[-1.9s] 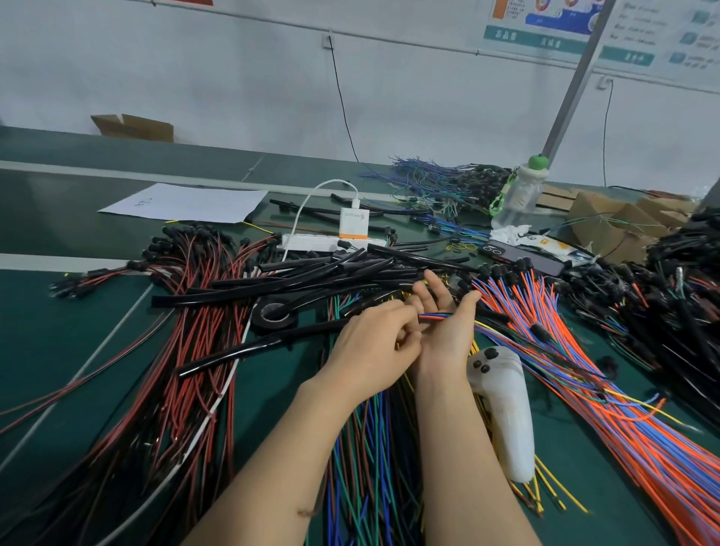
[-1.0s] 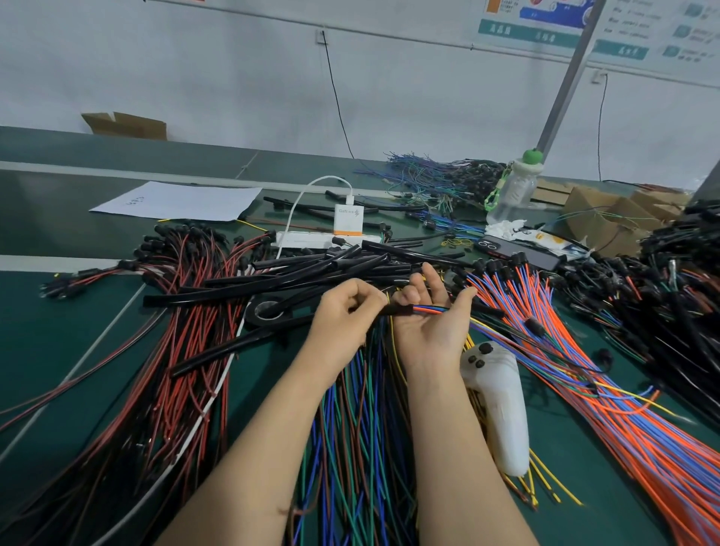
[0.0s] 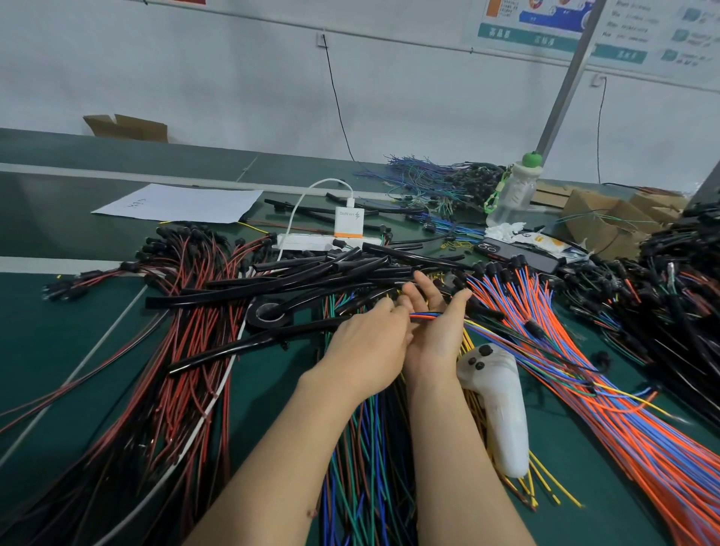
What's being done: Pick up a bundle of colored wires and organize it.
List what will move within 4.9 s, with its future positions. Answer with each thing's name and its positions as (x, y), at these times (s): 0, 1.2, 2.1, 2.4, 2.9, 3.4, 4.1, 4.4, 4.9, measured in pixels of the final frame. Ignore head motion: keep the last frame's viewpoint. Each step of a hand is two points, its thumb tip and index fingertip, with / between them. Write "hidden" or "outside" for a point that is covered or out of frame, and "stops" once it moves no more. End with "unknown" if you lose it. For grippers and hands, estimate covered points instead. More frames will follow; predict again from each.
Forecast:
left hand: (412, 325)/(404, 317) (399, 314)/(399, 299) (397, 330)/(392, 334) (397, 318)/(403, 321) (403, 314)/(408, 310) (402, 316)/(405, 313) (391, 326)/(385, 330) (386, 313)/(380, 328) (395, 322)/(391, 354)

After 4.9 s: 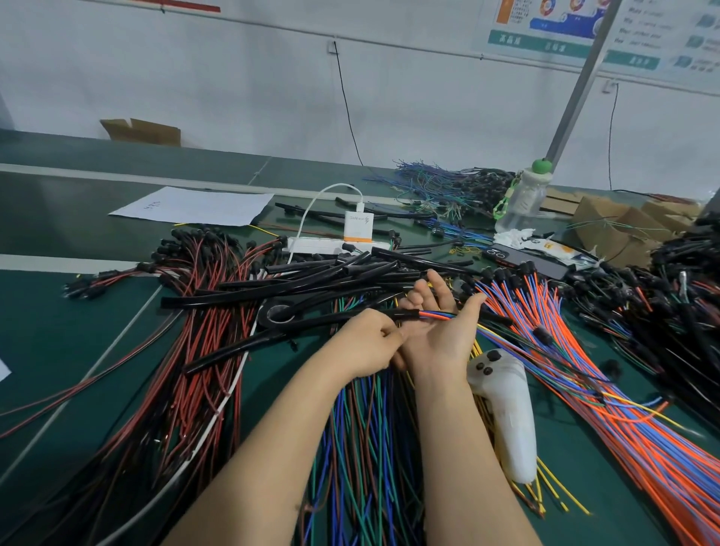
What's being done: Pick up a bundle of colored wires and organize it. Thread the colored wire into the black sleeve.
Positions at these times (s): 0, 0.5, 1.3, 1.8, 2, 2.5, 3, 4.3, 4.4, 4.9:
black sleeve: (298, 326) (295, 300) (258, 303) (254, 304) (238, 314) (260, 309) (247, 317) (239, 323) (240, 319) (383, 251)
multicolored wire bundle: (436, 315) (437, 312) (420, 306) (412, 309) (412, 299) (434, 315) (411, 299) (395, 302) (397, 300) (437, 254)
left hand: (404, 326)/(399, 357) (367, 292)/(382, 287) (344, 285)/(359, 285) (347, 286)/(364, 287) (326, 283)/(339, 281) (353, 291)/(369, 289) (338, 285)/(350, 282) (350, 287)/(372, 286) (359, 287)/(379, 298) (371, 244)/(365, 255)
right hand: (478, 288)/(424, 273) (455, 284)/(411, 269) (438, 273)/(419, 289) (419, 275)/(398, 283) (444, 279)/(425, 289) (421, 280)/(398, 293) (438, 278)/(417, 277) (408, 281)/(378, 278) (413, 282)/(384, 282) (459, 243)/(436, 237)

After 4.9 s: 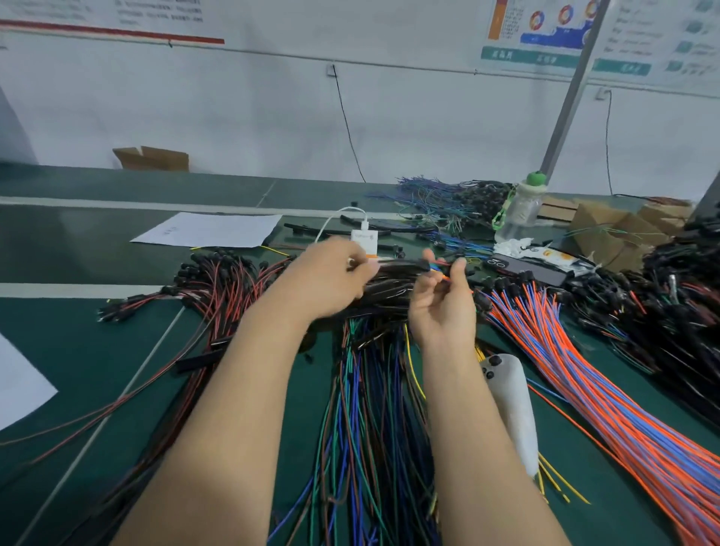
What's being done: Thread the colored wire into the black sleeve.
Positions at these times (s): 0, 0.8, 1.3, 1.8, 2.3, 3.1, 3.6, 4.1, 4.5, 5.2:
black sleeve: (388, 270) outside outside hidden hidden hidden hidden hidden hidden hidden
multicolored wire bundle: (436, 269) outside (704, 266) hidden hidden hidden hidden hidden hidden hidden
bunch of colored wires with black connectors: hidden hidden hidden hidden (191, 330) (262, 218) (373, 363) (336, 365) (324, 368) (325, 351)
left hand: (377, 263)/(372, 273) outside (680, 278)/(686, 302) (308, 279)/(312, 273) (196, 324)/(192, 325) (256, 181)/(270, 186) (384, 301)/(396, 324) (330, 315)/(348, 323) (317, 320)/(332, 321) (323, 308)/(332, 303)
right hand: (457, 258)/(435, 254) outside (671, 298)/(667, 283) (322, 320)/(316, 335) (297, 313)/(293, 322) (328, 241)/(285, 261) (385, 298)/(381, 322) (363, 331)/(372, 319) (384, 327)/(393, 318) (381, 296)/(373, 299)

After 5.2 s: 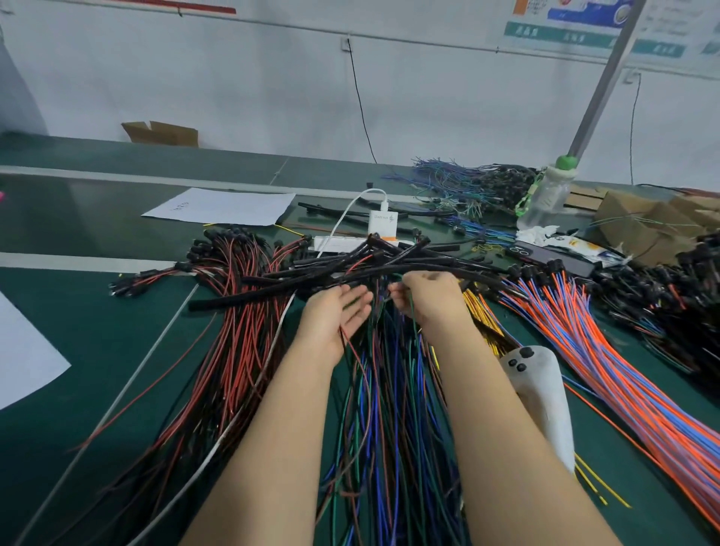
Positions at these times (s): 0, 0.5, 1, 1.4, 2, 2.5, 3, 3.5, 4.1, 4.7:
bunch of colored wires with black connectors: (344, 335) (355, 306) (371, 317) (369, 318) (400, 249) (388, 343) (393, 343) (401, 335) (388, 341) (391, 345)
left hand: (343, 290)/(353, 286) (346, 260)/(356, 256) (363, 271)/(377, 273) (306, 272)/(366, 274) (426, 125)/(443, 128) (402, 311)/(412, 310) (405, 311)/(411, 309) (416, 326)/(421, 333) (404, 300)/(407, 315) (402, 307)/(410, 316)
right hand: (406, 280)/(398, 283) (414, 240)/(414, 227) (374, 319)/(382, 324) (377, 323)/(387, 327) (422, 275)/(401, 284) (411, 306)/(409, 313) (410, 303)/(416, 305) (407, 295)/(422, 299) (420, 293)/(424, 294) (424, 297)/(426, 299)

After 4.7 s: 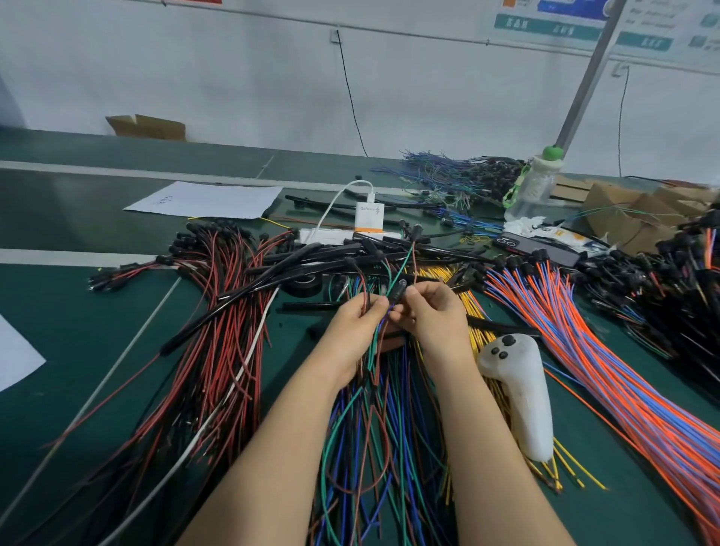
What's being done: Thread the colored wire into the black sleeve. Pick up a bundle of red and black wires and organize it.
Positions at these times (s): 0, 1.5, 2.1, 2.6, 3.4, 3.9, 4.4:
bunch of colored wires with black connectors: (375, 335) (367, 340) (344, 328) (355, 316) (357, 287) (464, 272) (470, 289)
left hand: (386, 297)/(393, 306) (383, 305)/(400, 310) (351, 256)/(368, 262) (364, 255)/(375, 267) (346, 170)/(352, 184) (476, 180)/(482, 182) (480, 215)/(493, 217)
right hand: (408, 287)/(409, 289) (404, 294)/(400, 305) (347, 345)/(355, 347) (363, 312)/(369, 334) (344, 332)/(343, 358) (558, 337)/(561, 334) (541, 359)/(535, 355)

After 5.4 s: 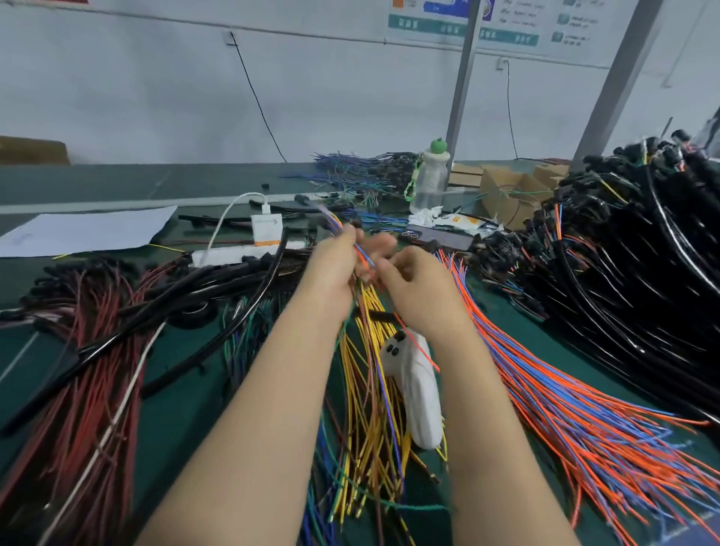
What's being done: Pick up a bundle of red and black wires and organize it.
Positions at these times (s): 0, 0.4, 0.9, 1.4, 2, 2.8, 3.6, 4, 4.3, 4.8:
bunch of colored wires with black connectors: (362, 276) (252, 248) (283, 277) (317, 313) (342, 322) (340, 311) (357, 308) (366, 312) stops
left hand: (352, 224)/(366, 231) (254, 118)/(252, 135) (275, 246)/(295, 282) (305, 303)/(308, 341) (288, 342)/(307, 365) (275, 311)/(300, 314) (301, 334)/(306, 339) (299, 334)/(309, 342) (296, 333)/(311, 331) (295, 345)/(308, 333)
right hand: (378, 261)/(385, 274) (283, 211)/(240, 267) (332, 183)/(310, 220) (363, 240)/(336, 264) (380, 267)/(355, 288) (333, 270)/(308, 298) (367, 269)/(346, 292) (378, 277)/(359, 293) stops

